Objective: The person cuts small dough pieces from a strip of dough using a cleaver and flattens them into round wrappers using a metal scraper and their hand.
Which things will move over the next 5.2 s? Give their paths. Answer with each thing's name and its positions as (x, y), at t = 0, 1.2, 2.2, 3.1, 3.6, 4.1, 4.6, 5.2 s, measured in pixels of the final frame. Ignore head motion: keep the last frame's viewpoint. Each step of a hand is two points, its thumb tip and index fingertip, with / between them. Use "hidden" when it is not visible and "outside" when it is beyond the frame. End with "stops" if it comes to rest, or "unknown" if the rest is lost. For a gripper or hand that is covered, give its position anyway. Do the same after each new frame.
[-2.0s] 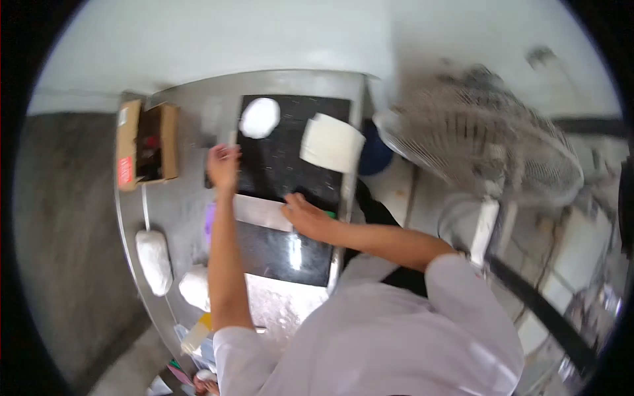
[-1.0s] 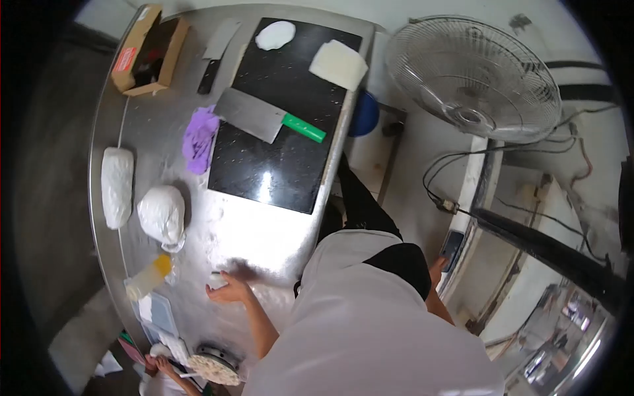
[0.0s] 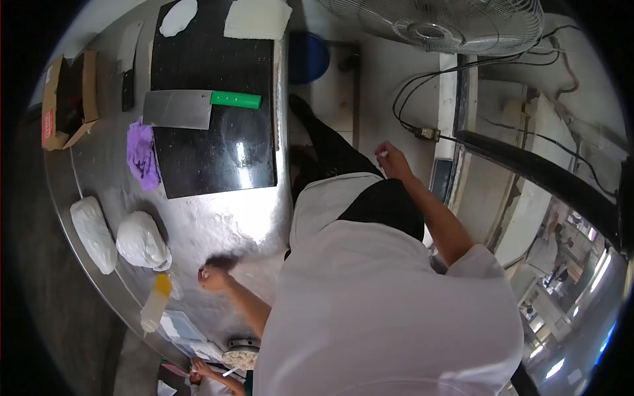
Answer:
green-handled cleaver: (194, 107) (194, 107) (211, 205) (226, 231) (298, 105) (313, 71) (271, 16) (275, 25)
white dough strip: (205, 274) (191, 234) (202, 242) (205, 248) (204, 230) stops
white dough piece: hidden hidden hidden hidden (229, 175) (243, 136) hidden hidden
left hand: (201, 268)/(200, 274) (193, 216)/(182, 243) (212, 249)/(204, 246) (209, 245)/(204, 247) (236, 167)/(229, 165) (244, 137)/(230, 116) (274, 97)/(227, 82) (277, 100)/(236, 80)
right hand: (378, 156)/(378, 151) (323, 141)/(325, 128) (241, 208)/(239, 191) (246, 232)/(246, 221) (330, 148)/(334, 141) (342, 90)/(336, 99) (285, 16)/(300, 32) (291, 33)/(308, 49)

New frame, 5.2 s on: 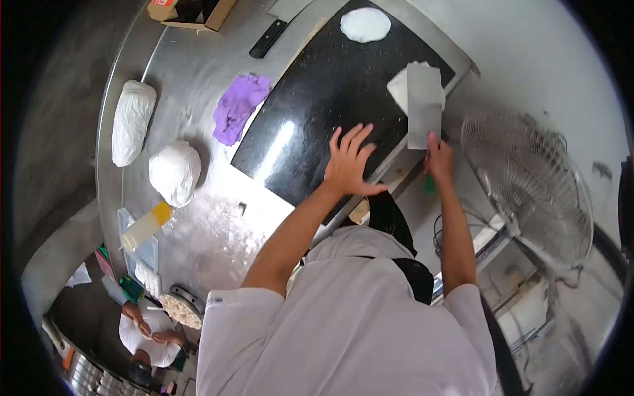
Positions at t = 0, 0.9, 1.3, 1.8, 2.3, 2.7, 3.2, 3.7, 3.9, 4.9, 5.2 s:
green-handled cleaver: (425, 114) (355, 187) (352, 194) (351, 192) (357, 192) (356, 186) (362, 176) (369, 171) (381, 150) (363, 169) (368, 161)
left hand: (385, 183)/(372, 142) (366, 177)/(362, 133) (364, 190)/(371, 148) (366, 190)/(381, 149) (372, 189)/(389, 147) (369, 182)/(379, 139) (374, 173)/(380, 126) (387, 168)/(395, 121) (395, 153)/(401, 107) (372, 169)/(395, 132) (380, 164)/(406, 130)
right hand: (429, 132)/(428, 152) (361, 209)/(379, 189) (351, 220)/(369, 197) (345, 215)/(367, 192) (353, 212)/(374, 189) (356, 211)/(375, 184) (362, 202)/(380, 173) (372, 196)/(390, 167) (382, 179)/(400, 152) (363, 194)/(386, 170) (365, 189)/(390, 164)

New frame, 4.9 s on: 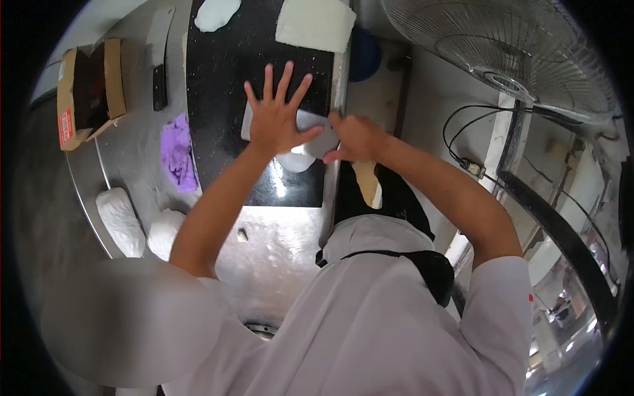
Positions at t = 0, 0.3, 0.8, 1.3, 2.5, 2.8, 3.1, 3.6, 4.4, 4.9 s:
green-handled cleaver: (309, 133) (307, 121) (304, 119) (334, 196) (328, 116) (326, 114) (272, 181) (250, 233) (354, 131) (374, 75)
white dough piece: (295, 157) (295, 157) (295, 157) (279, 156) (204, 13) (191, 23) hidden hidden hidden hidden
left hand: (322, 125)/(312, 75) (325, 115)/(320, 64) (295, 147)/(313, 133) (282, 161)/(278, 148) (212, 17)/(195, 23) (186, 131)/(172, 131) (247, 258)/(235, 252) (241, 248)/(236, 247) (298, 185)/(294, 181) (325, 120)/(292, 97)
right hand: (330, 156)/(341, 116) (327, 151)/(339, 108) (330, 150)/(329, 125) (356, 212)/(350, 196) (367, 118)/(360, 101) (365, 118)/(356, 103) (304, 178)/(294, 158) (273, 237)/(264, 223) (374, 170)/(389, 157) (395, 105)/(392, 100)

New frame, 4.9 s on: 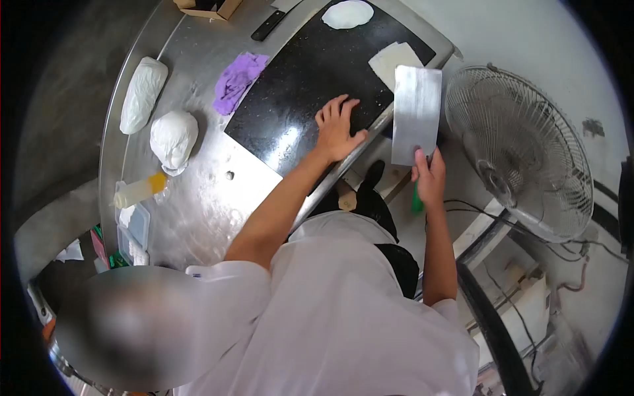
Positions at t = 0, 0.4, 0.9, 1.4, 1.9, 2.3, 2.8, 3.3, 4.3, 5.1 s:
green-handled cleaver: (416, 124) (408, 65) (414, 118) (330, 168) (337, 133) (342, 128) (347, 131) (348, 131) (352, 138) (346, 136)
left hand: (364, 133)/(355, 103) (364, 156)/(352, 120) (355, 117)/(344, 94) (346, 153)/(331, 113) (353, 139)/(352, 92) (359, 135)/(370, 90) (365, 134)/(366, 89) (368, 132)/(364, 83) (367, 137)/(371, 93) (359, 140)/(384, 106)
right hand: (417, 149)/(416, 147) (411, 86)/(411, 99) (415, 137)/(412, 152) (336, 182)/(346, 171) (340, 159)/(359, 138) (340, 157)/(363, 138) (350, 164)/(368, 140) (357, 163)/(371, 136) (361, 169)/(372, 139) (342, 165)/(366, 144)

